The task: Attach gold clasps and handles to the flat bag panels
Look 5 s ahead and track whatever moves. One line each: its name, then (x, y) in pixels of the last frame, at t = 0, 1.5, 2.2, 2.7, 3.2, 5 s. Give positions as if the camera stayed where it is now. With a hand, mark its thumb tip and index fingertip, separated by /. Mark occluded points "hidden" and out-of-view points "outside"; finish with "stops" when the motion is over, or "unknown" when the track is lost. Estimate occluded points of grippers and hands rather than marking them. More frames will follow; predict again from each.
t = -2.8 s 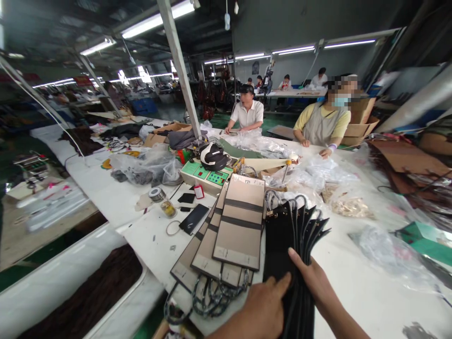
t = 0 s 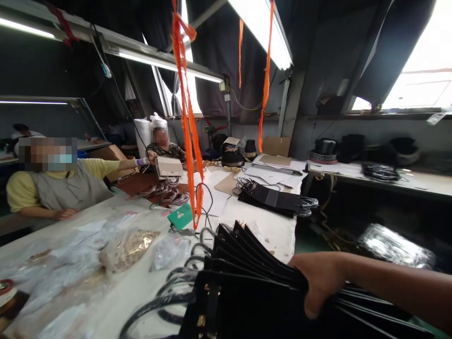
bunch of black bag panels with beige lining: (272, 297) (299, 164) (284, 177) (283, 176) (283, 176) hidden
left hand: (209, 294)/(217, 288) (276, 209)/(274, 215) unknown
right hand: (322, 328)/(291, 305) (284, 155)/(287, 153) (273, 185)/(272, 179) (273, 206)/(268, 197) (272, 201)/(267, 195) unknown

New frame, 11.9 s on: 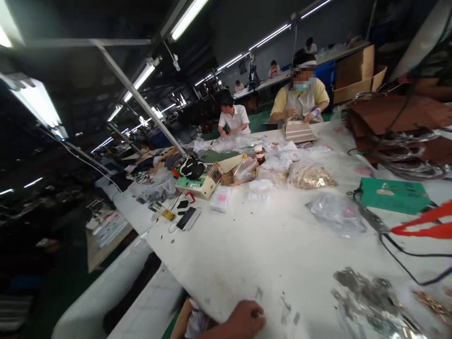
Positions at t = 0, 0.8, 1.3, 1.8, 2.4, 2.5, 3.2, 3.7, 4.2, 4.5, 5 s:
small black notebook: (188, 218) (178, 216) (179, 227) (193, 241) (194, 245) (194, 245) (188, 242) (190, 245) (187, 244) (188, 246) (191, 241)
black pen: hidden hidden hidden hidden hidden hidden (204, 247) (213, 255) (197, 252) (193, 249) (219, 236)
left hand: (259, 321)/(260, 315) (186, 222)/(183, 219) (193, 237)/(199, 238) unknown

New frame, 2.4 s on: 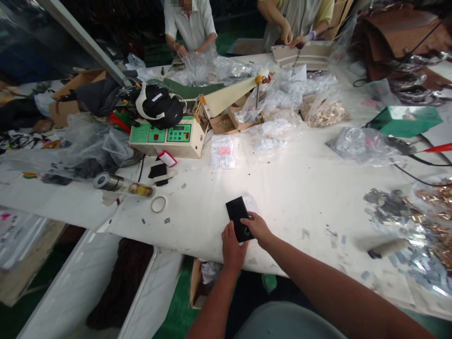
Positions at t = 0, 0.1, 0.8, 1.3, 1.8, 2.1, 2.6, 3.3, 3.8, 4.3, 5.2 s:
small black notebook: (240, 218) (240, 219) (237, 219) (233, 220) (234, 222) (233, 223) (228, 214) (221, 206) (221, 203) (221, 201) hidden
black pen: hidden hidden (237, 214) (245, 219) (226, 224) (221, 222) (259, 196) (250, 204) stops
left hand: (245, 239)/(232, 221) (245, 240)/(233, 221) (239, 237)/(230, 224) (231, 233)/(231, 235) (246, 252)/(248, 247) (249, 248)/(248, 230) (241, 231)/(237, 216) (240, 224)/(234, 209) stops
right hand: (242, 219)/(246, 212) (242, 218)/(250, 211) (231, 229)/(229, 223) (241, 224)/(245, 218) (231, 229)/(225, 220) (227, 224)/(221, 219) (260, 200)/(257, 192) (242, 205)/(245, 203) (244, 210)/(243, 209) stops

